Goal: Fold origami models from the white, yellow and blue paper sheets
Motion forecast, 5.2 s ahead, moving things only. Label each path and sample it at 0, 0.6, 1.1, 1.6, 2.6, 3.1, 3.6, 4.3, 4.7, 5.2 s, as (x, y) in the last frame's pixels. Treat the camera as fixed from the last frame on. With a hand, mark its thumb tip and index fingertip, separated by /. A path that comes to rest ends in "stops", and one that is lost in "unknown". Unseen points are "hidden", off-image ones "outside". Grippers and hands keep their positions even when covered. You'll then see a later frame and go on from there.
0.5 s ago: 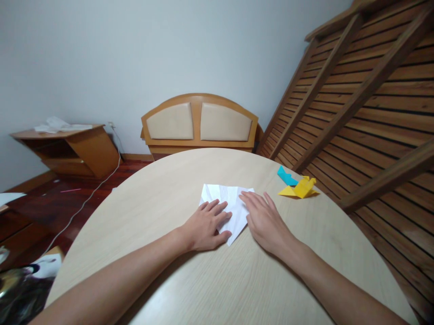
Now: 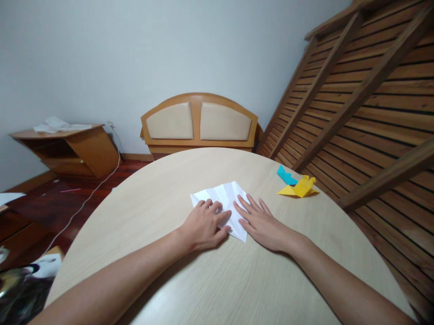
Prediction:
white paper sheet: (224, 204) (218, 200) (220, 200) (221, 200) (222, 194) (221, 194) (223, 194) (223, 194) (224, 195) (229, 200)
left hand: (231, 228)/(231, 214) (234, 228)/(229, 211) (220, 213)/(214, 214) (213, 204)/(213, 201) (206, 201)/(209, 185) (203, 197)/(204, 188) (220, 214)/(227, 202) (221, 221)/(232, 210) (220, 221)/(232, 210) (228, 226)/(226, 224)
right hand: (238, 220)/(232, 204) (235, 223)/(230, 221) (238, 225)/(238, 226) (238, 223)/(230, 223) (233, 225)/(227, 208) (234, 234)/(228, 209) (235, 238)/(228, 211) (239, 231)/(234, 222) (249, 235)/(253, 237) (245, 225)/(231, 225)

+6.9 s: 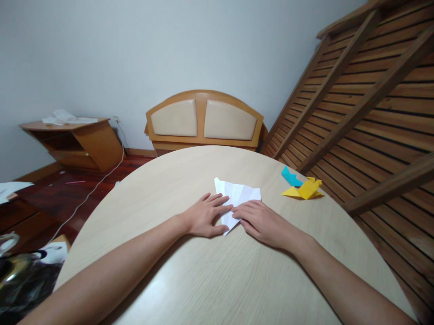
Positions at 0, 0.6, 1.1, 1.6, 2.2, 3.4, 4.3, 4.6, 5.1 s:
left hand: (227, 232)/(234, 208) (225, 239)/(236, 209) (224, 240)/(236, 208) (224, 239)/(237, 206) (225, 237)/(233, 207) (226, 232)/(233, 209) (226, 231)/(237, 207) (226, 231)/(237, 213) (228, 231)/(238, 223)
right hand: (242, 222)/(232, 220) (240, 220)/(234, 222) (235, 219)/(232, 217) (232, 219)/(229, 207) (230, 218)/(231, 202) (236, 215)/(229, 199) (255, 217)/(245, 220) (255, 218)/(244, 220) (256, 223)/(246, 224)

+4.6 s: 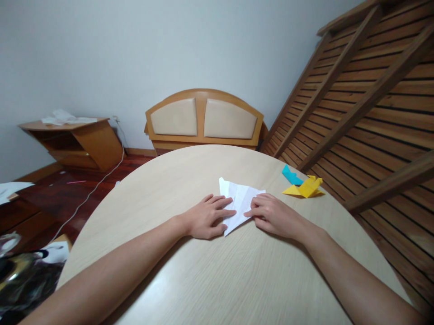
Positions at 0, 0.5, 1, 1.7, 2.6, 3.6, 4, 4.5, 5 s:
left hand: (227, 229)/(238, 212) (229, 229)/(239, 222) (228, 226)/(235, 222) (228, 227)/(235, 222) (232, 234)/(243, 222) (232, 232)/(244, 222) (228, 227)/(238, 224) (226, 222)/(235, 221) (226, 224)/(235, 219)
right hand: (256, 217)/(245, 219) (257, 221)/(247, 223) (252, 212)/(246, 205) (242, 215)/(239, 207) (259, 224)/(257, 227) (255, 219)/(249, 220) (242, 213)/(248, 214) (240, 209)/(241, 207) (240, 205)/(238, 202)

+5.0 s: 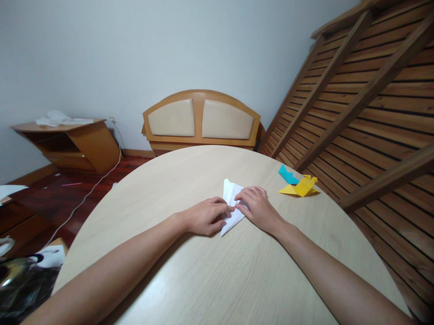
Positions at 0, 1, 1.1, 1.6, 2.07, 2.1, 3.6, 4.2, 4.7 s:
white paper sheet: (233, 203) (229, 203) (226, 204) (211, 213) (209, 213) (209, 213) (210, 215) stops
left hand: (224, 224)/(233, 219) (231, 233)/(234, 224) (231, 233)/(235, 225) (230, 228)/(224, 228) (231, 227)/(226, 225) (231, 227)/(227, 225) (230, 228)/(229, 227) stops
right hand: (237, 204)/(236, 202) (237, 224)/(233, 211) (239, 225)/(232, 209) (239, 216)/(239, 217) (238, 210)/(239, 214) (239, 211)/(238, 214) (252, 219)/(243, 224) stops

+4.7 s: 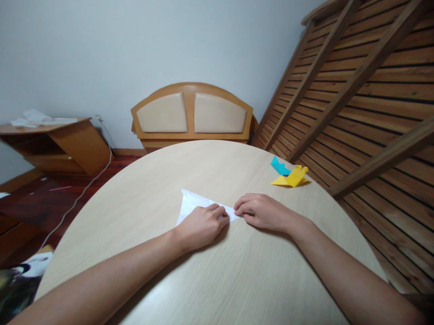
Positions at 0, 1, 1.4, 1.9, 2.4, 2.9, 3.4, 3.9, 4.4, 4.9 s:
white paper sheet: (202, 212) (203, 208) (204, 204) (216, 193) (230, 201) (229, 201) (227, 201) (229, 199) (233, 203) (233, 203)
left hand: (223, 224)/(226, 223) (223, 224)/(227, 223) (219, 220)/(218, 218) (212, 209)/(215, 210) (221, 232)/(224, 218) (218, 238)/(225, 218) (222, 234)/(228, 203) (226, 229)/(224, 194) (225, 225)/(229, 205) (220, 228)/(227, 202)
right hand: (246, 214)/(235, 218) (241, 224)/(226, 214) (238, 225)/(226, 219) (237, 227)/(232, 230) (239, 233)/(228, 239) (228, 229)/(226, 232) (229, 230)/(223, 224) (233, 226)/(233, 228) (238, 231)/(232, 233) (235, 229)/(238, 233)

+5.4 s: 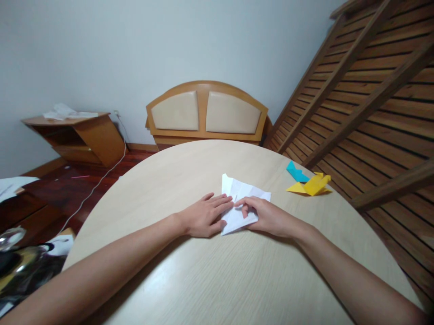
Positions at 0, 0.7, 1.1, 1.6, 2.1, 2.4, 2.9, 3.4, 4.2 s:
white paper sheet: (241, 203) (238, 209) (237, 209) (246, 207) (256, 247) (253, 256) (250, 264) (248, 265) (227, 229)
left hand: (225, 225)/(236, 206) (224, 226)/(221, 224) (220, 223)/(235, 202) (214, 197)/(218, 199) (219, 190)/(215, 193) (219, 206)/(219, 204) (223, 216)/(219, 219) (216, 213)/(222, 216) (216, 232)/(230, 239)
right hand: (244, 224)/(236, 211) (249, 228)/(247, 228) (250, 229)/(246, 228) (265, 213)/(268, 206) (262, 196)/(263, 189) (252, 209)/(251, 202) (248, 217)/(243, 208) (252, 216)/(241, 216) (262, 241)/(241, 211)

